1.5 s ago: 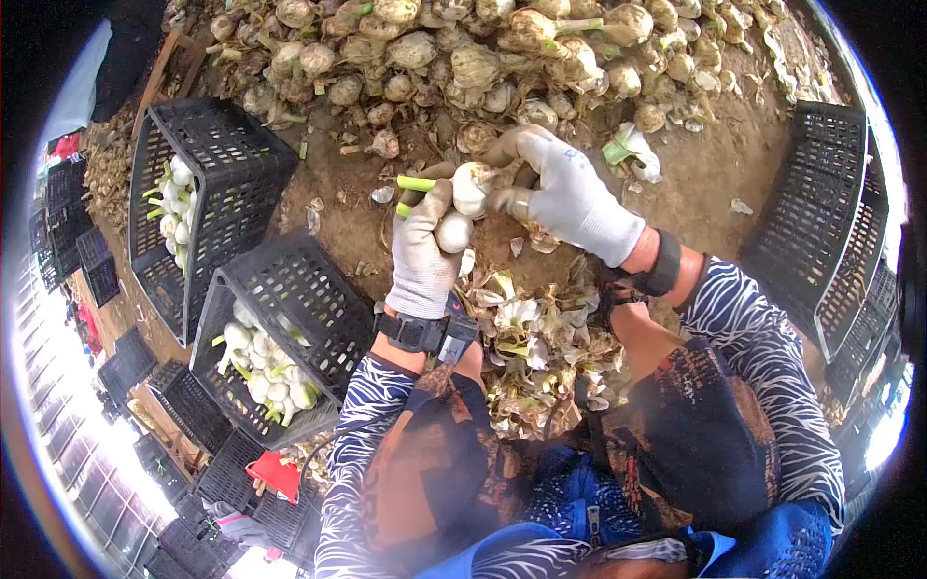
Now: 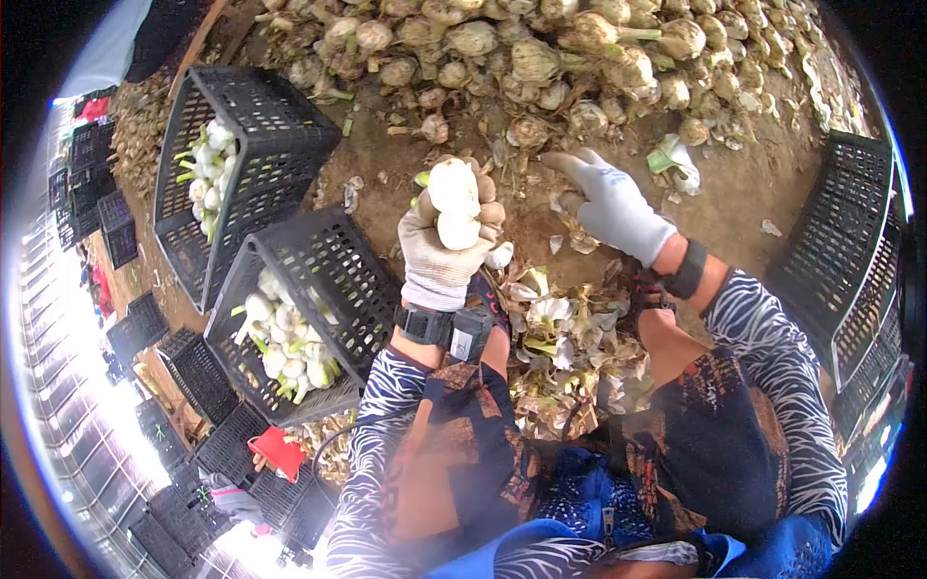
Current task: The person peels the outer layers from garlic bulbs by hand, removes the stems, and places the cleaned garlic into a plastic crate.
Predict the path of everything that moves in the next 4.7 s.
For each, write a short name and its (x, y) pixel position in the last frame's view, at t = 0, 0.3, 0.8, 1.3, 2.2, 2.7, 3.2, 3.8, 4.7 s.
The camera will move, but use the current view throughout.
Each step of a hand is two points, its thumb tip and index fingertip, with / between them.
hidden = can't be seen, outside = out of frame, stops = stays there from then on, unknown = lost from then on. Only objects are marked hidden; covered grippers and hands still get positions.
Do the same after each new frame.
white garlic bulb with green stem: (452, 185) (461, 203) (510, 212) (348, 141) hidden hidden hidden hidden hidden
small white garlic bulb: (458, 227) (462, 247) (480, 251) (359, 194) hidden hidden hidden hidden hidden
purple-tinged garlic bulb: hidden hidden hidden (473, 186) (473, 186) (473, 186) (473, 186) (511, 189) (549, 206)
small white garlic piece: hidden hidden hidden (553, 182) (570, 148) (567, 155) (607, 148) (607, 148) hidden
left hand: (415, 191)/(455, 161) (434, 219)/(454, 185) (481, 219)/(476, 196) (327, 170)/(326, 148) (553, 190)/(555, 176) (555, 194)/(558, 182) (413, 160)/(404, 132) (528, 213)/(500, 167) (569, 237)/(539, 171)
right hand: (561, 188)/(557, 171) (512, 219)/(508, 195) (522, 202)/(517, 190) (555, 182)/(535, 173) (588, 162)/(516, 191) (585, 175)/(514, 204) (564, 256)/(561, 199) (539, 195)/(539, 191) (577, 193)/(567, 187)

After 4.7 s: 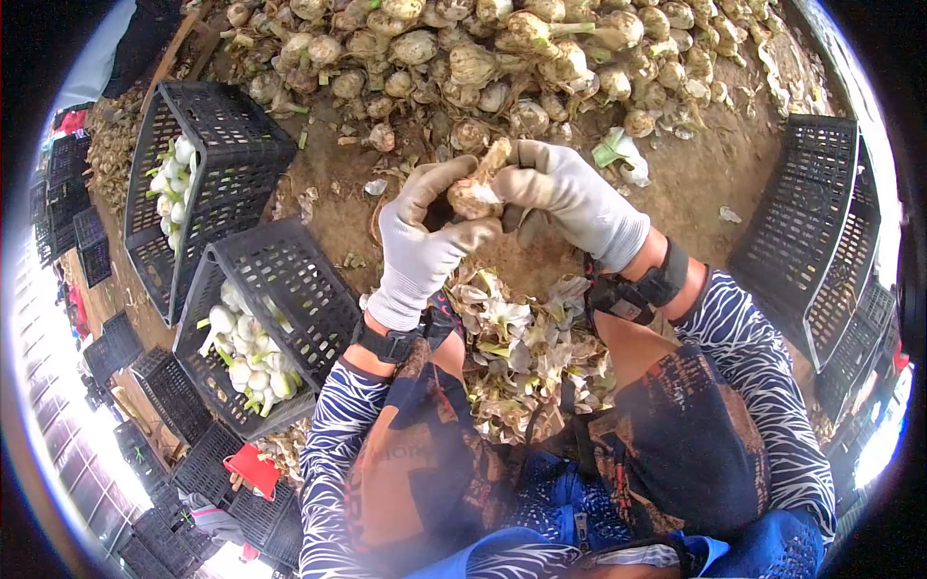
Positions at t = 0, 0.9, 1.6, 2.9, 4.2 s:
left hand: (494, 225)/(466, 166) (497, 218)/(456, 152) (447, 196)/(453, 149) (465, 188)/(471, 170) (470, 203)/(466, 168)
right hand: (493, 178)/(491, 177) (500, 180)/(487, 173) (510, 183)/(496, 159) (499, 185)/(491, 164) (513, 163)/(510, 159)

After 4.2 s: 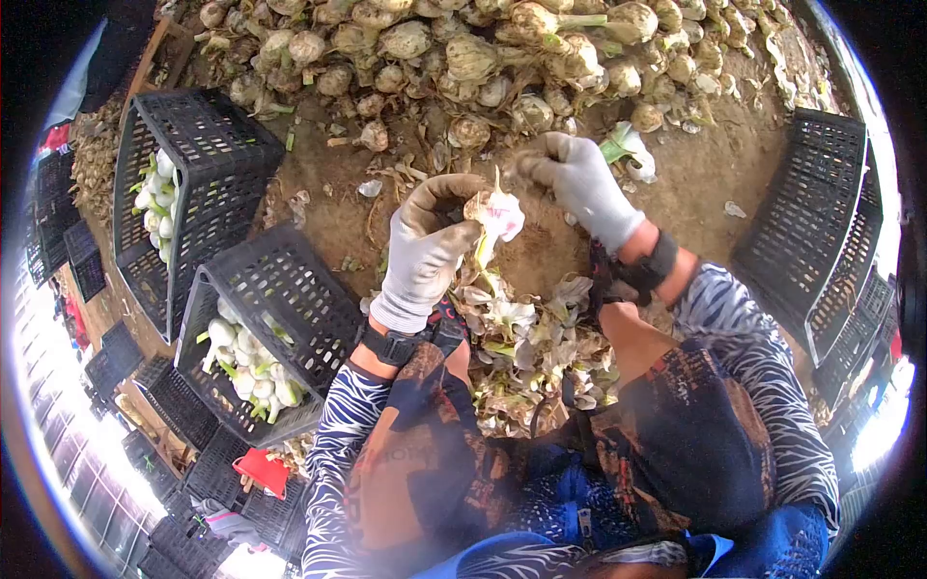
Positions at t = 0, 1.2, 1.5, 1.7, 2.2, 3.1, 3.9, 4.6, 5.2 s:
purple-tinged garlic bulb: (495, 214) (526, 214) (533, 212) (536, 206) (530, 230) (525, 213) (439, 203) (434, 210) (394, 205)
left hand: (478, 222)/(471, 180) (507, 239)/(496, 226) (502, 225)/(497, 218) (476, 223)/(472, 203) (521, 232)/(528, 218) (512, 242)/(468, 144) (413, 182)/(452, 180) (414, 196)/(439, 187) (385, 169)/(378, 162)
right hand: (520, 171)/(516, 164) (524, 181)/(521, 188) (539, 167)/(522, 190) (554, 149)/(524, 183) (543, 162)/(516, 198) (510, 163)/(530, 189) (507, 175)/(513, 163) (522, 171)/(504, 131) (496, 276)/(505, 251)

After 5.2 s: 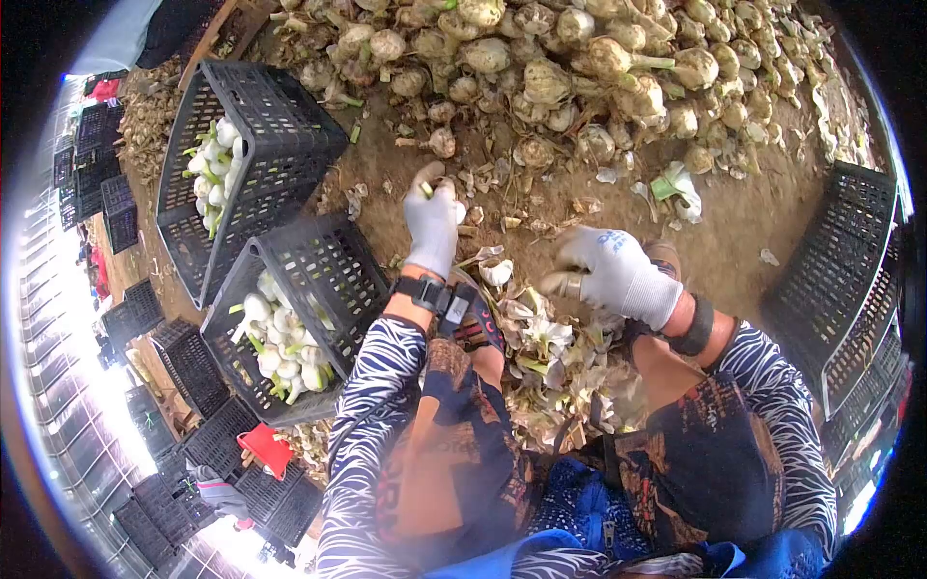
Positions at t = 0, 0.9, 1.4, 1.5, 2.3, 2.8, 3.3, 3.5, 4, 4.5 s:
purple-tinged garlic bulb: (455, 211) (493, 247) (525, 278) (532, 285) (512, 283) (516, 270) (519, 262) (521, 259) (524, 251) (531, 274)
garlic bulb with long dry stem: (442, 142) (542, 218) (541, 228) (543, 227) (539, 237) (531, 218) (535, 209) (541, 205) (531, 193) (535, 230)
left hand: (451, 175)/(444, 168) (561, 235)/(546, 195) (565, 251)/(541, 208) (563, 248)/(540, 206) (520, 245)/(537, 211) (535, 231)/(523, 192) (546, 226)/(525, 186) (552, 219)/(533, 183) (538, 210)/(538, 187) (512, 200)/(543, 206)
right hand: (550, 291)/(559, 270) (560, 200)/(556, 196) (567, 224)/(560, 212) (576, 219)/(567, 216) (574, 226)/(564, 229) (589, 216)/(572, 197) (568, 205)/(560, 208) (573, 199)/(565, 198) (566, 202)/(571, 194) (557, 244)/(550, 235)

